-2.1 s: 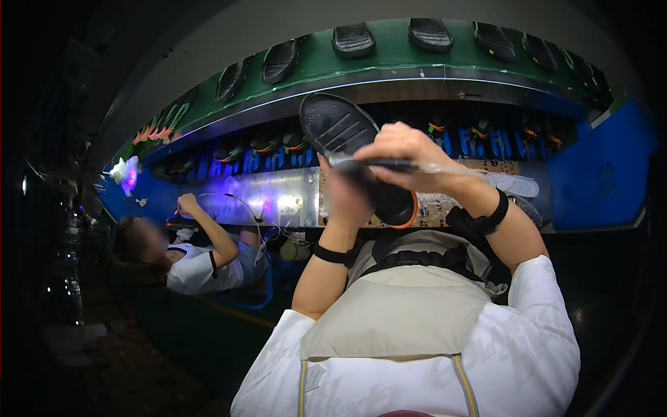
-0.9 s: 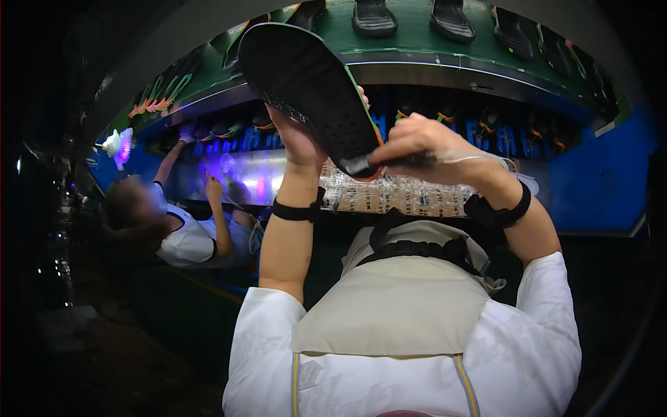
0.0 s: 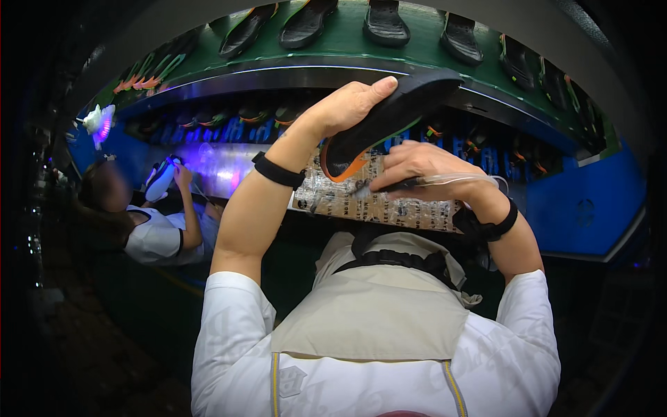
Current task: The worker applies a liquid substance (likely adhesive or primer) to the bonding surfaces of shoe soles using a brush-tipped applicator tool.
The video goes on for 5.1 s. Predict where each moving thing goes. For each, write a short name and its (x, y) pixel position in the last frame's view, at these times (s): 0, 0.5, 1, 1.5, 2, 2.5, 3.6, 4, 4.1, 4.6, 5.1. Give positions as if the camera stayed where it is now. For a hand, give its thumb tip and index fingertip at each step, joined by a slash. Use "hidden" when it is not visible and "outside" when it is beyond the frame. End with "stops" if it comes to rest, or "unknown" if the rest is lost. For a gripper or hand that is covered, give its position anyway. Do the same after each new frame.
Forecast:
brush applicator with feed tube: (396, 186) (419, 156) (386, 145) (376, 128) (393, 105) (364, 140) (370, 186) (384, 215) (388, 180) (400, 193) (404, 187)
black sole with orange heel: (388, 120) (312, 185) (340, 172) (361, 154) (366, 153) (354, 149) (320, 121) (327, 103) (334, 100) (382, 116) (378, 123)
left hand: (391, 76)/(388, 112) (273, 172)/(311, 176) (317, 177)/(349, 168) (334, 157)/(368, 148) (337, 154)/(375, 141) (329, 152)/(365, 138) (295, 130)/(346, 113) (281, 107)/(349, 95) (285, 100)/(355, 91) (350, 91)/(384, 101) (353, 97)/(378, 106)
right hand: (391, 194)/(375, 182) (414, 159)/(408, 153) (375, 147)/(372, 143) (369, 131)/(367, 119) (378, 116)/(377, 100) (358, 146)/(348, 129) (370, 206)/(352, 192) (387, 223)/(367, 207) (388, 208)/(371, 194) (398, 203)/(379, 186) (400, 197)/(384, 181)

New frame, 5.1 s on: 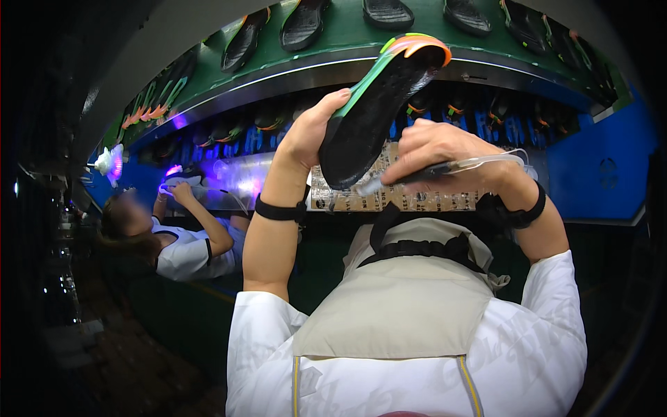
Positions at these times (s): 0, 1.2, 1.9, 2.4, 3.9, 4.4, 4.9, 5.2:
brush applicator with feed tube: (410, 176) (408, 164) (407, 132) (404, 154) (425, 150) (433, 153) stops
black sole with orange heel: (375, 113) (363, 130) (345, 134) (336, 140) hidden hidden hidden hidden
left hand: (343, 91)/(372, 95) (329, 130)/(371, 120) (313, 157)/(344, 133) (308, 153)/(338, 136) (214, 83)/(196, 85) (190, 92)/(175, 99) (174, 102)/(162, 111) (172, 104)/(161, 113)
right hand: (408, 187)/(388, 173) (406, 177)/(389, 163) (397, 135)/(389, 128) (401, 151)/(393, 145) (423, 152)/(419, 146) (432, 155)/(431, 149) (437, 155)/(437, 149) (429, 151)/(430, 148)

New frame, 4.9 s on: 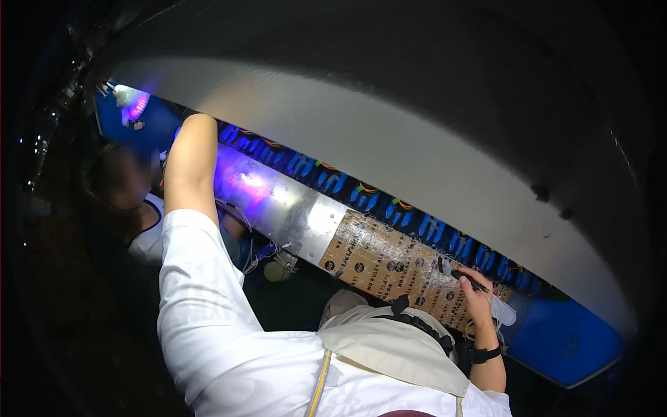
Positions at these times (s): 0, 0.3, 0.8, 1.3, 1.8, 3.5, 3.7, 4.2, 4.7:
brush applicator with feed tube: (463, 276) (464, 276) (464, 277) (473, 267) (459, 251) (462, 283) (448, 297) (448, 326) (454, 296)
black sole with orange heel: hidden hidden (241, 89) (347, 217) (415, 259) (419, 249) (410, 239) (405, 225) (457, 223)
left hand: (238, 68)/(219, 67) (234, 69)/(216, 69) (238, 85)/(229, 86) (343, 209)/(360, 201) (380, 230)/(423, 226) (387, 219)/(430, 212) (374, 214)/(437, 214) (364, 195)/(437, 198) (441, 187)/(473, 184)
right hand: (462, 280)/(463, 273) (460, 277)/(460, 272) (461, 280)/(460, 270) (474, 269)/(470, 257) (459, 253)/(453, 241) (445, 299)/(446, 288) (441, 305)/(442, 294) (441, 330)/(438, 321) (444, 308)/(441, 295)

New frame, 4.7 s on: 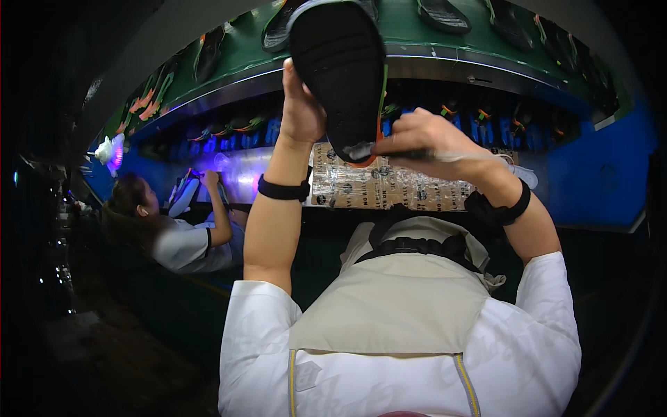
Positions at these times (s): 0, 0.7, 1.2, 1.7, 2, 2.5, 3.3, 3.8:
brush applicator with feed tube: (396, 152) (397, 176) (418, 148) (383, 133) (381, 96) (402, 164) (368, 114) (372, 143)
black sole with orange heel: (344, 81) (380, 108) (329, 191) (342, 159) (366, 146) (356, 127) (360, 129) (347, 113)
left hand: (282, 59)/(348, 46) (368, 56)/(387, 87) (295, 180)/(333, 182) (322, 164)/(351, 149) (341, 147)/(377, 134) (336, 131)/(372, 117) (331, 132)/(363, 113) (317, 125)/(354, 106)
right hand: (395, 170)/(377, 156) (396, 182)/(378, 172) (417, 149)/(411, 145) (376, 135)/(373, 131) (370, 100)/(367, 94) (395, 166)/(386, 155) (368, 121)/(358, 102) (365, 149)/(350, 137)

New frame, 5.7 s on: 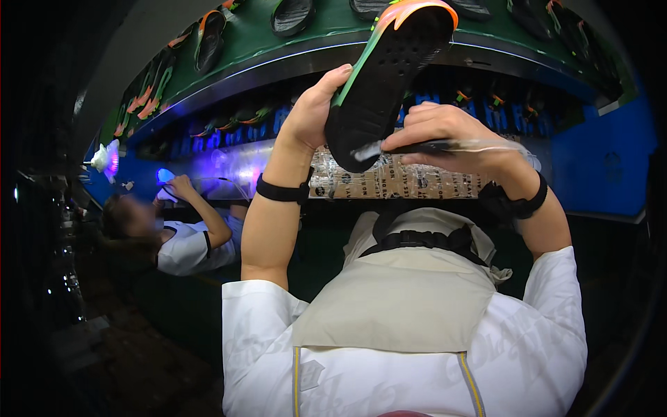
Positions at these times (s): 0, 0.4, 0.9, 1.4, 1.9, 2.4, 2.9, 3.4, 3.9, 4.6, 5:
brush applicator with feed tube: (406, 147) (412, 171) (406, 124) (391, 147) (416, 119) (426, 136) (438, 142) (432, 137) (438, 131) (418, 124) (434, 119)
black sole with orange heel: (384, 83) (391, 103) (375, 105) (368, 121) (350, 126) (323, 164) (290, 170) stops
black sole with orange heel: hidden hidden hidden hidden hidden hidden hidden hidden hidden (183, 92) (237, 118)
left hand: (345, 68)/(381, 75) (361, 75)/(384, 84) (342, 86)/(375, 87) (334, 115)/(374, 111) (326, 136)/(351, 121) (296, 175)/(328, 157) (281, 204)/(303, 186) (255, 146)/(266, 147) (175, 86)/(167, 87) (186, 93)/(186, 100) (230, 118)/(237, 110)
right hand: (413, 183)/(391, 171) (411, 181)/(392, 170) (405, 139)/(392, 126) (399, 161)/(379, 146) (408, 121)/(402, 111) (424, 138)/(419, 131) (437, 144)/(433, 139) (433, 140)/(430, 136) (437, 133)/(433, 129) (412, 126)/(409, 120) (429, 120)/(424, 114)

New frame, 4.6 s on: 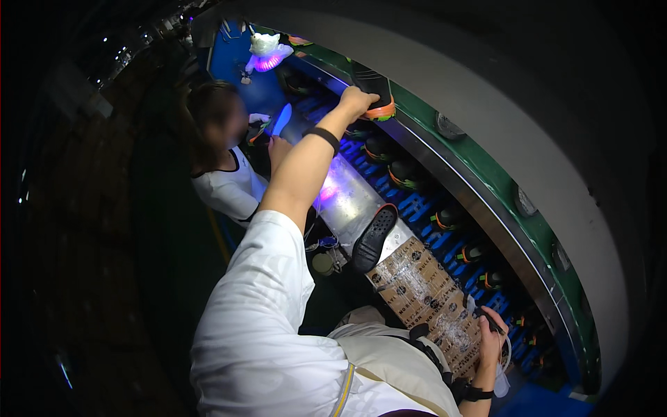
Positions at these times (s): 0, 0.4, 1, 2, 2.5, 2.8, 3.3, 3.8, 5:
brush applicator with feed tube: (486, 317) (497, 326) (503, 301) (486, 322) (488, 326) (477, 333) (476, 347) (470, 351) (459, 356)
black sole with orange heel: (373, 92) (401, 182) (463, 300) (463, 313) (465, 306) (463, 290) (472, 272) (502, 277) (473, 258)
left hand: (376, 97)/(367, 99) (399, 177)/(407, 175) (442, 257)/(486, 275) (453, 271)/(487, 284) (446, 261)/(485, 270) (438, 246)/(487, 262) (444, 221)/(503, 250) (497, 224)/(530, 244) (451, 207)/(511, 247)
right hand: (482, 316)/(484, 309) (495, 324)/(495, 316) (501, 302)/(500, 292) (477, 325)/(487, 310) (473, 335)/(479, 321) (465, 343)/(471, 328) (466, 352)/(470, 337) (465, 356)/(465, 341) (452, 357)/(458, 341)

